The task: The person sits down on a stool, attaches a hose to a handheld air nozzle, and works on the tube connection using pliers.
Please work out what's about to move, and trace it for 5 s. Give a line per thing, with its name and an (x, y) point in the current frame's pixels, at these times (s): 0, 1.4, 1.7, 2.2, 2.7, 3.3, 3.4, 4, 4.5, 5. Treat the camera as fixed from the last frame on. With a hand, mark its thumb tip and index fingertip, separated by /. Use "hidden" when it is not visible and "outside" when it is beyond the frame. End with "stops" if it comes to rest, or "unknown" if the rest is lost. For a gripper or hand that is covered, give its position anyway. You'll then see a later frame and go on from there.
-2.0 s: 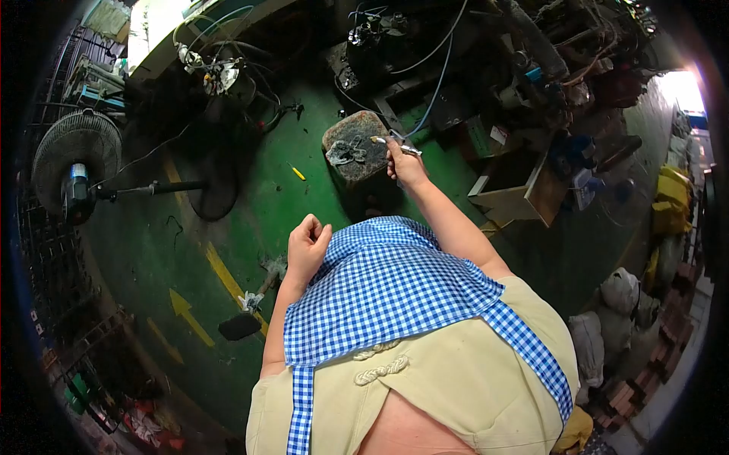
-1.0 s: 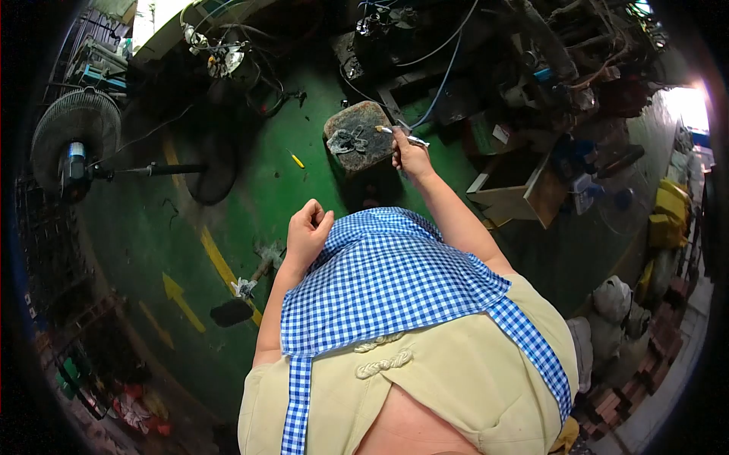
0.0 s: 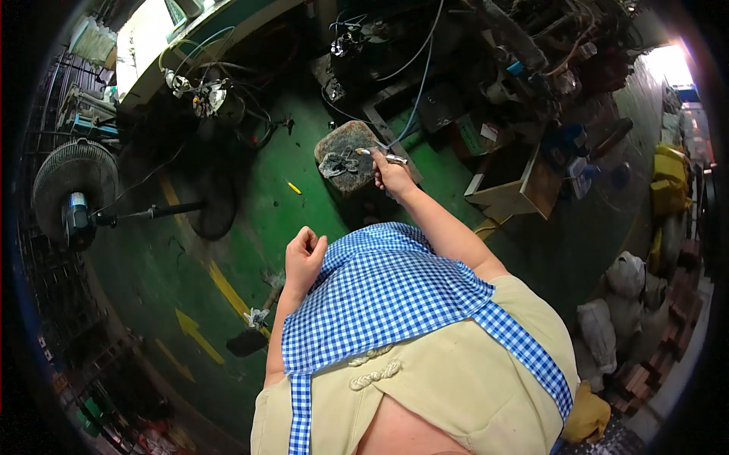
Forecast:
metal air nozzle gun with blue hose: (384, 156) (379, 154) (375, 155) (369, 159) (359, 154) (367, 150) (365, 153) stops
small wooden stool with woven seat: hidden hidden hidden (303, 366) (303, 366) (303, 366) (303, 366) (301, 353) (306, 319) (309, 256)
left hand: (324, 237)/(311, 249) (321, 239)/(310, 248) (318, 241)/(307, 251) (311, 254)/(303, 264) (322, 305)/(323, 310) (349, 336)/(353, 334) (345, 334)/(345, 337) (308, 344)/(303, 340) (311, 305)/(311, 308) (333, 234)/(333, 235)
right hand: (373, 150)/(375, 171) (368, 151)/(373, 168) (364, 152)/(369, 170) (357, 157)/(363, 172) (347, 151)/(355, 161) (363, 158)/(364, 152) (357, 156)/(362, 157) (353, 155)/(357, 159) stops

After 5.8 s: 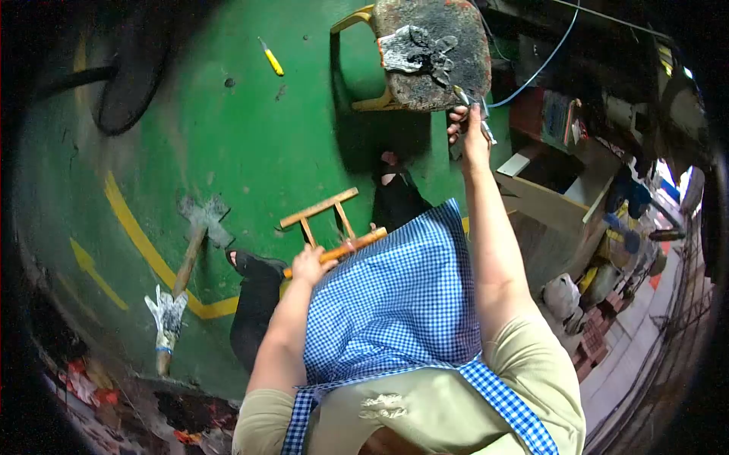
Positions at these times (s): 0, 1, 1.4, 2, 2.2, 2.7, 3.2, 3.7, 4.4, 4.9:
metal air nozzle gun with blue hose: (478, 117) (473, 133) (484, 157) (472, 150) (473, 145) (497, 149) (456, 147) (461, 151) (451, 149) (442, 157)
blackened white work glove: (416, 51) (416, 51) (416, 51) (416, 51) (416, 51) (416, 72) (415, 77) stops
left hand: (334, 262)/(321, 250) (331, 290)/(324, 279) (360, 327)/(354, 307) (412, 170)/(412, 151) (403, 156)/(404, 135) (415, 105)/(387, 84) (405, 113)/(398, 105) (402, 114)/(395, 106) stops
right hand: (475, 106)/(455, 111) (473, 125)/(451, 122) (483, 152)/(460, 146) (466, 143)/(452, 145) (465, 140)/(452, 142) (494, 145)/(474, 141) (445, 143)/(437, 148) (449, 146)/(441, 158) (442, 148)/(433, 156) (431, 163)/(434, 159)

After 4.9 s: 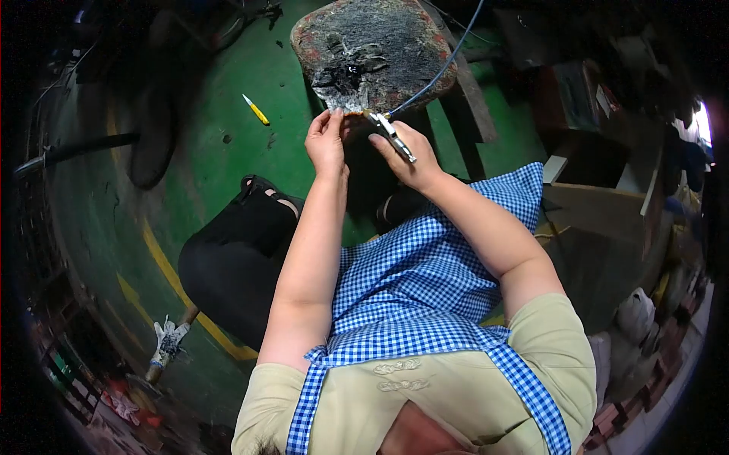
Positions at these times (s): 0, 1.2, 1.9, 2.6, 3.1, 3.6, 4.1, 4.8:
metal air nozzle gun with blue hose: (390, 133) (382, 140) (376, 158) (378, 153) (376, 144) (373, 139) (361, 136) (372, 135)
left hand: (337, 110)/(334, 110) (375, 141)/(374, 133) (369, 146)/(378, 145) (375, 145)/(369, 141) (378, 150)/(367, 140) (387, 155)/(367, 140) (378, 155)/(354, 128) (379, 153)/(348, 129)
right hand: (375, 141)/(385, 141) (417, 133)/(409, 129) (410, 142)/(405, 141) (408, 147)/(405, 150) (407, 143)/(403, 144) (410, 142)/(404, 137) (448, 115)/(439, 116) (374, 191)/(376, 141)

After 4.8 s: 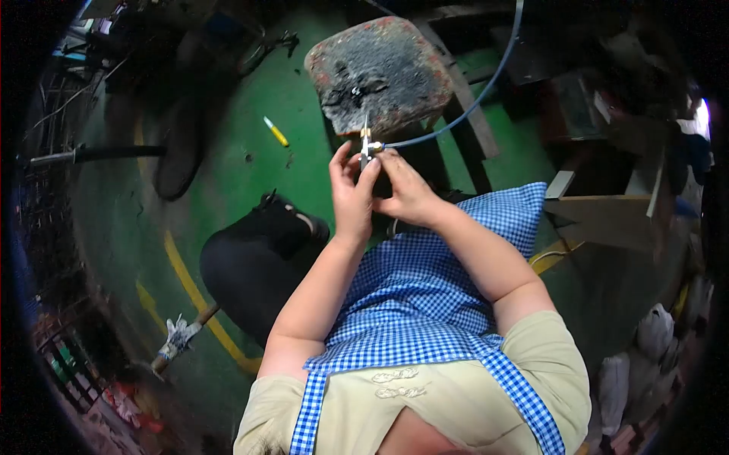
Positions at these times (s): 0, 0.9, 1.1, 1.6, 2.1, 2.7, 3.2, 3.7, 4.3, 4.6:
metal air nozzle gun with blue hose: (367, 148) (429, 121) (430, 114) (431, 129) (419, 115) (408, 105) (411, 107) (392, 127) (402, 134) (406, 136)
left hand: (371, 163)/(347, 143) outside unknown
right hand: (370, 198)/(370, 153) (416, 129)/(430, 122) (415, 121)/(424, 118) (417, 129)/(423, 128) (404, 113)/(404, 132) (397, 99)/(400, 126) (397, 102)/(402, 130) (376, 128)/(388, 151) (384, 133)/(394, 155) (387, 135)/(398, 157)

